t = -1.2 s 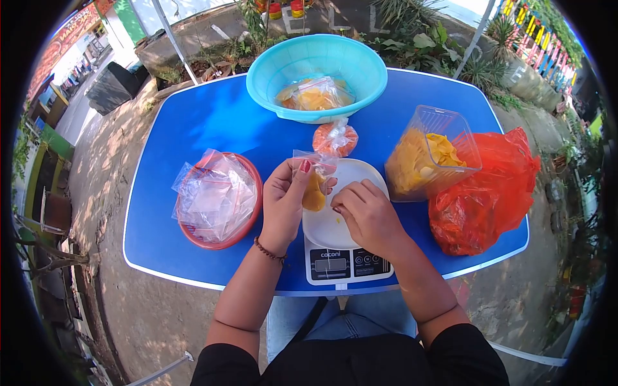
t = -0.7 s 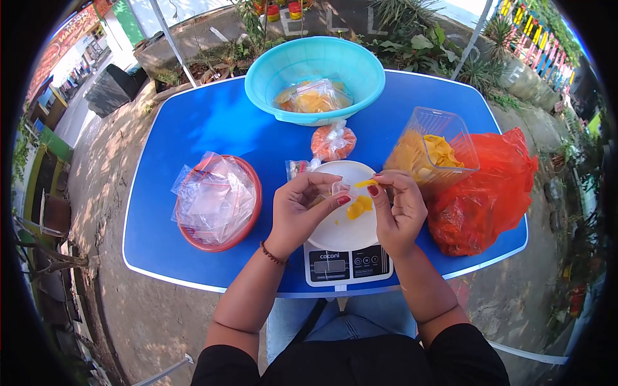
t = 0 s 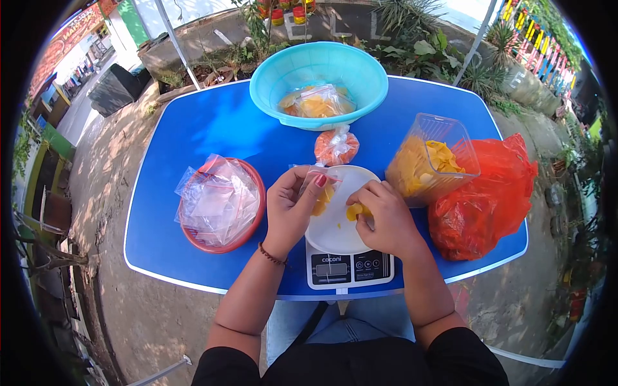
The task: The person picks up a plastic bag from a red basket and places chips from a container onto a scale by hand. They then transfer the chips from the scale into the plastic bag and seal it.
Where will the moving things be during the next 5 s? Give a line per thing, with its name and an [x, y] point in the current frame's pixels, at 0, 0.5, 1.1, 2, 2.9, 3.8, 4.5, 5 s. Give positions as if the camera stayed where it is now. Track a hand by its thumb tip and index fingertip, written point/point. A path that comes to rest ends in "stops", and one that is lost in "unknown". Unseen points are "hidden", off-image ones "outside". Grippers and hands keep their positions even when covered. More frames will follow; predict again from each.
small clear zip bag with chips: [322, 193] [328, 193] [330, 196] [321, 194] [319, 192] [330, 198] [340, 200] [346, 197]
yellow chip: [353, 210] [369, 185] [355, 191] hidden hidden hidden hidden hidden
yellow chip: [366, 209] [366, 209] [366, 209] [365, 207] [355, 198] [363, 191] hidden hidden
left hand: [321, 180]/[324, 172] [340, 197]/[336, 181] [346, 204]/[341, 184] [312, 172]/[323, 173] [318, 175]/[328, 175] [346, 210]/[342, 187] [351, 211]/[351, 187] [353, 210]/[349, 175]
right hand: [365, 214]/[354, 202] [377, 189]/[382, 176] [368, 194]/[373, 186] [368, 208]/[367, 193] [362, 206]/[359, 194] [376, 193]/[376, 188] [362, 198]/[364, 190] [369, 196]/[372, 190]

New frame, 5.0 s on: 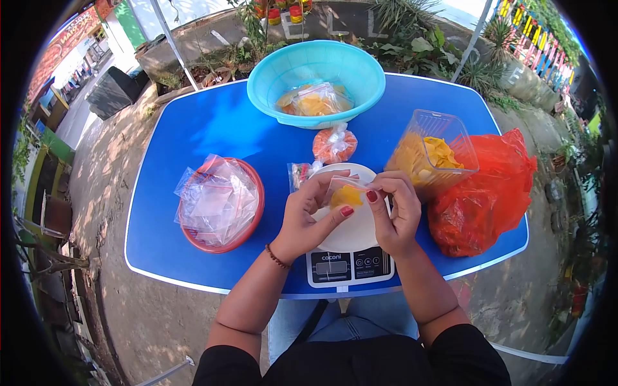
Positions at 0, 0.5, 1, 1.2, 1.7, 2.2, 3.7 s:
small clear zip bag with chips: [345, 195] [353, 201] [350, 205] [350, 207] [351, 221] [352, 220] [349, 158]
left hand: [352, 207]/[347, 173] [338, 198]/[342, 185] [335, 194]/[332, 187] [337, 196]/[334, 191] [347, 204]/[345, 199] [345, 209]/[347, 202] [339, 193]/[332, 168]
right hand: [367, 193]/[370, 187] [371, 189]/[370, 183] [370, 193]/[374, 192] [367, 197]/[370, 196] [364, 209]/[366, 206] [363, 208]/[368, 206] [360, 184]/[364, 175]

